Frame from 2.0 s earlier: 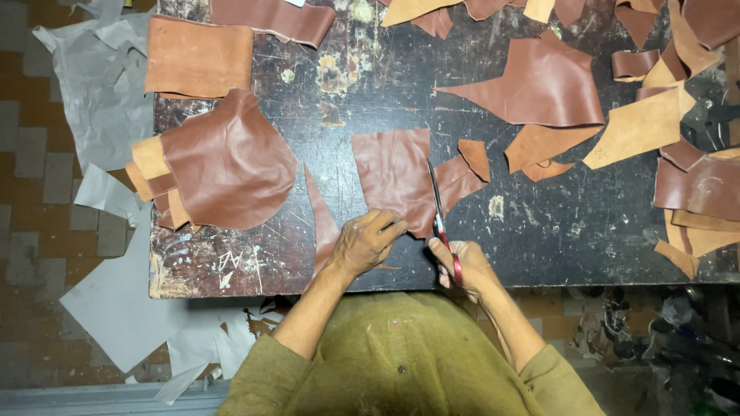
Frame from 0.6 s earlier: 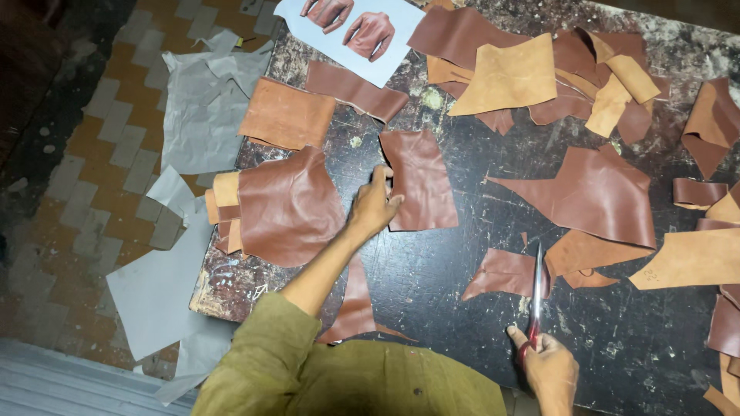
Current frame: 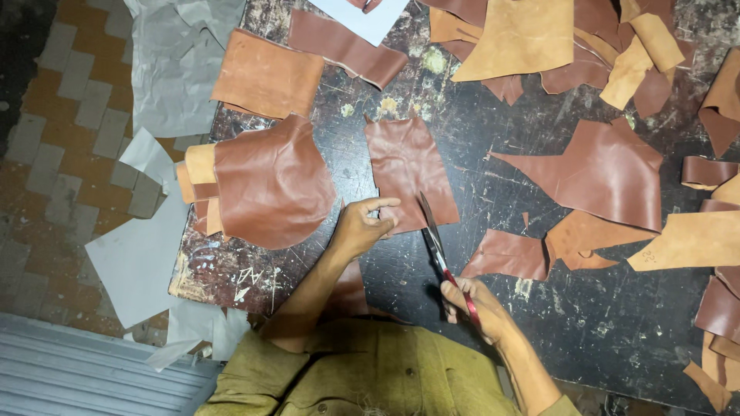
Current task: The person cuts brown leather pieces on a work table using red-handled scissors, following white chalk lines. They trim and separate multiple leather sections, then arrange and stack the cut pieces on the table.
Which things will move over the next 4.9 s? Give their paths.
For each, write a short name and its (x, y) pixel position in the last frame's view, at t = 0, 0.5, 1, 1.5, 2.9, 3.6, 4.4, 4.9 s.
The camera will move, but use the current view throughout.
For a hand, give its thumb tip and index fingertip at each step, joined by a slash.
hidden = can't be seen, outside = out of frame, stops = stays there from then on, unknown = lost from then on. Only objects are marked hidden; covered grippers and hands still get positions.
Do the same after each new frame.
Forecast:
red-handled scissors: (443, 263) (440, 253) (429, 218) (410, 171) (613, 318) (594, 333) (558, 355) (637, 354)
small rectangular brown leather piece: (410, 173) (409, 173) (406, 170) (397, 158) (482, 142) hidden hidden hidden
large brown leather panel: (604, 173) (604, 173) (604, 173) (604, 173) (604, 173) (617, 176) (447, 186) (430, 177)
left hand: (395, 223)/(398, 203) (395, 225)/(398, 199) (392, 222)/(394, 191) (390, 215)/(389, 184) (497, 150)/(482, 136) (677, 171)/(658, 172) (405, 222)/(408, 192) (512, 259)/(517, 250)
right hand: (442, 286)/(449, 304) (435, 274)/(444, 296) (420, 235)/(431, 257) (401, 186)/(417, 213) (586, 333)/(600, 360) (593, 366)/(612, 377) (558, 390)/(576, 406) (620, 366)/(607, 378)

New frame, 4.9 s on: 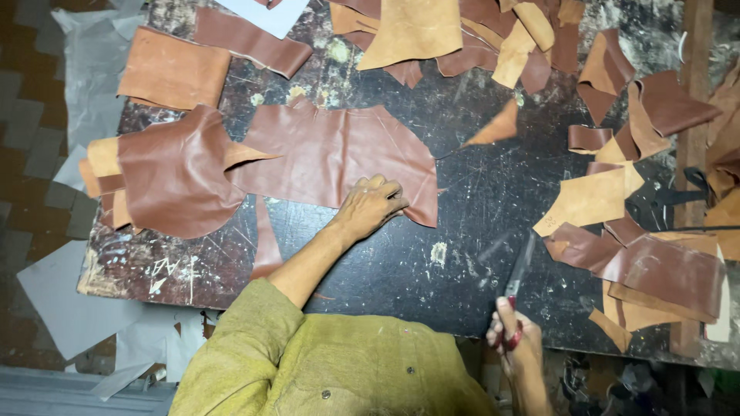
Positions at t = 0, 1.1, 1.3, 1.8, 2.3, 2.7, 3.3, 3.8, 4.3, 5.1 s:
red-handled scissors: (513, 289) (447, 261) (449, 262) (448, 268) (460, 316) (460, 315) (453, 314) (448, 300) (438, 266) (428, 238)
large brown leather panel: (341, 156) (351, 176) (351, 176) (352, 176) (352, 201) (352, 203) (350, 204) (347, 202) (347, 203) (340, 200)
left hand: (397, 214)/(401, 205) (423, 215)/(427, 210) (423, 216)/(426, 210) (423, 217)/(427, 213) (401, 274)/(417, 267) (405, 281)/(418, 276) (401, 285)/(413, 279) (400, 282)/(412, 278) (396, 280)/(409, 276) (391, 282)/(398, 274)
right hand: (500, 301)/(493, 314) (437, 272)/(437, 303) (440, 272)/(438, 304) (435, 278)/(437, 300) (471, 333)/(467, 344) (458, 339)/(460, 351) (447, 335)/(454, 354) (437, 319)/(446, 340) (426, 287)/(428, 301) (416, 256)/(428, 277)

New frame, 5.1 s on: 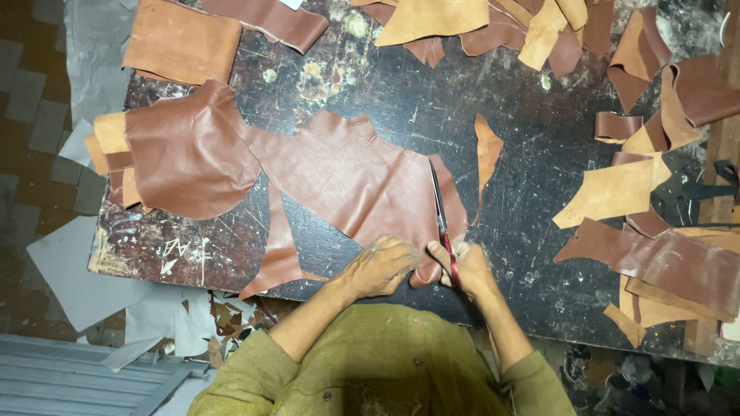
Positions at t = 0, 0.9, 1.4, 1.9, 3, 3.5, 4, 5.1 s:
red-handled scissors: (444, 228) (440, 283) (426, 276) (442, 303) (428, 277) (428, 282) (424, 273) (405, 242)
large brown leather panel: (353, 185) (334, 209) (327, 210) (348, 215) (345, 231) (363, 239) (361, 239) (351, 224)
left hand: (406, 272)/(414, 264) (384, 270)/(387, 259) (382, 272)/(384, 261) (368, 294)/(380, 287) (358, 306)/(364, 300) (340, 204)/(330, 194) (343, 216)/(342, 182) (339, 203)/(318, 164)
right hand: (431, 245)/(442, 267) (438, 307)/(445, 318) (420, 294)/(434, 314) (441, 318)/(451, 334) (434, 297)/(447, 313) (432, 308)/(448, 321) (428, 300)/(443, 316) (399, 268)/(419, 282)

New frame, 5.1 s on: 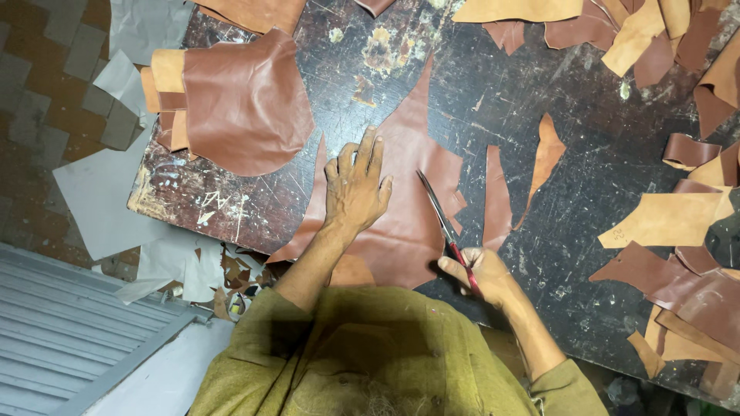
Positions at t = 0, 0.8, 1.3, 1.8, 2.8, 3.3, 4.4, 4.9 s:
red-handled scissors: (449, 235) (431, 195) (449, 178) (467, 144) (533, 190) (525, 178) stops
large brown leather panel: (399, 208) (391, 205) (396, 201) (403, 192) (423, 146) (390, 204) (379, 189) (382, 185)
left hand: (389, 183)/(377, 140) (380, 174)/(367, 132) (380, 167)/(367, 124) (384, 158)/(375, 117) (421, 107)/(422, 89) (371, 270)/(377, 243) (373, 147)/(358, 127) (376, 143)/(361, 121)
right hand: (439, 260)/(456, 278) (417, 215)/(436, 234) (448, 197)/(463, 211) (474, 163)/(489, 152) (520, 224)/(546, 210) (420, 261)/(417, 250) (406, 210)/(415, 217) (406, 204)/(415, 210)

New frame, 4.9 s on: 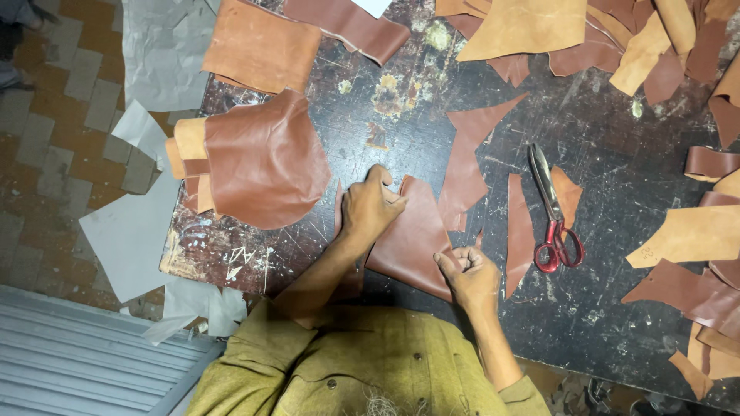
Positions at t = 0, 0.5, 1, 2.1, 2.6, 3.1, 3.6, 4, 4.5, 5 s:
large brown leather panel: (413, 239) (410, 242) (421, 247) (411, 262) (400, 239) (368, 234) (388, 199) (403, 151) (474, 165) (468, 202)
folded orange-tan leather piece: (262, 47) (262, 47) (262, 47) (262, 47) (262, 47) (262, 47) (262, 47) (255, 18) (348, 30) (443, 123)
left hand: (403, 199)/(388, 178) (389, 203)/(386, 186) (415, 246)/(424, 208) (392, 256)/(380, 227) (363, 205)/(348, 173) (313, 223)/(319, 214) (332, 184)/(337, 175) (312, 56)/(283, 33) (386, 58)/(388, 47) (443, 180)/(447, 165)
right hand: (438, 256)/(448, 261) (437, 260)/(447, 264) (437, 288)/(465, 279) (445, 283)/(449, 277) (457, 258)/(457, 246) (432, 215)/(429, 209) (452, 186)/(451, 178) (459, 157)/(458, 157) (528, 190)/(529, 187) (493, 199)/(493, 197)

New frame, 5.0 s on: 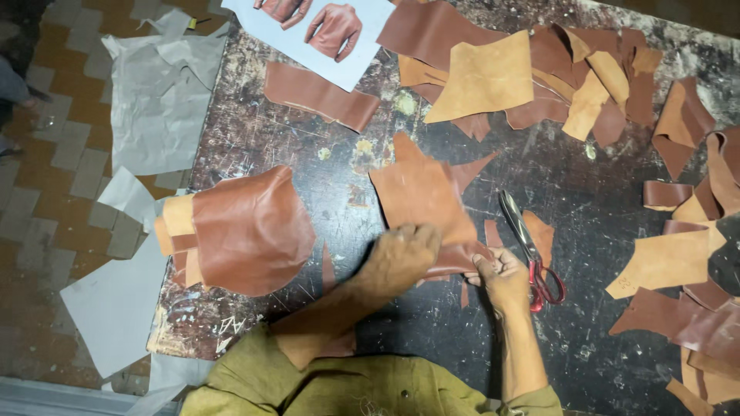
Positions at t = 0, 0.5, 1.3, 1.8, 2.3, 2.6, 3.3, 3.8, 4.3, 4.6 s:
red-handled scissors: (531, 252) (531, 252) (540, 256) (709, 301) stops
large brown leather panel: (453, 259) (459, 215) (308, 99) (325, 118) stops
orange leather scrap with thin tail: (540, 236) (540, 236) (540, 236) (540, 236) (535, 338) (516, 346) (425, 370) (403, 366) stops
narrow brown leather strip: (493, 235) (493, 235) (493, 235) (493, 235) (448, 332) (428, 352) hidden hidden hidden hidden
jagged pointed brown leather offcut: (466, 174) (466, 174) (466, 174) (502, 225) (553, 309) (522, 323) (417, 331) (377, 328) stops
folded orange-tan leather piece: (420, 196) (421, 188) (250, 114) (272, 130) stops
stack of brown and tan leather panels: (710, 341) (710, 341) (710, 341) (710, 341) (738, 349) outside outside outside outside outside
wide folded tan leather panel: hidden hidden hidden hidden hidden hidden hidden hidden (650, 317) (521, 323)
left hand: (426, 249)/(428, 236) (409, 217)/(436, 191) (323, 167)/(298, 142) (504, 276)/(512, 261) (553, 376)/(569, 360) (521, 377)/(536, 368) (424, 383)/(427, 374) (428, 407)/(436, 389) (473, 377)/(474, 359) (417, 314)/(445, 295)
right hand: (476, 256)/(476, 254) (508, 249)/(493, 248) (538, 286)/(549, 276) (598, 317)/(618, 309) outside outside (715, 372)/(735, 362) (679, 338)/(679, 324) (654, 315)/(656, 299) (592, 327)/(592, 316)

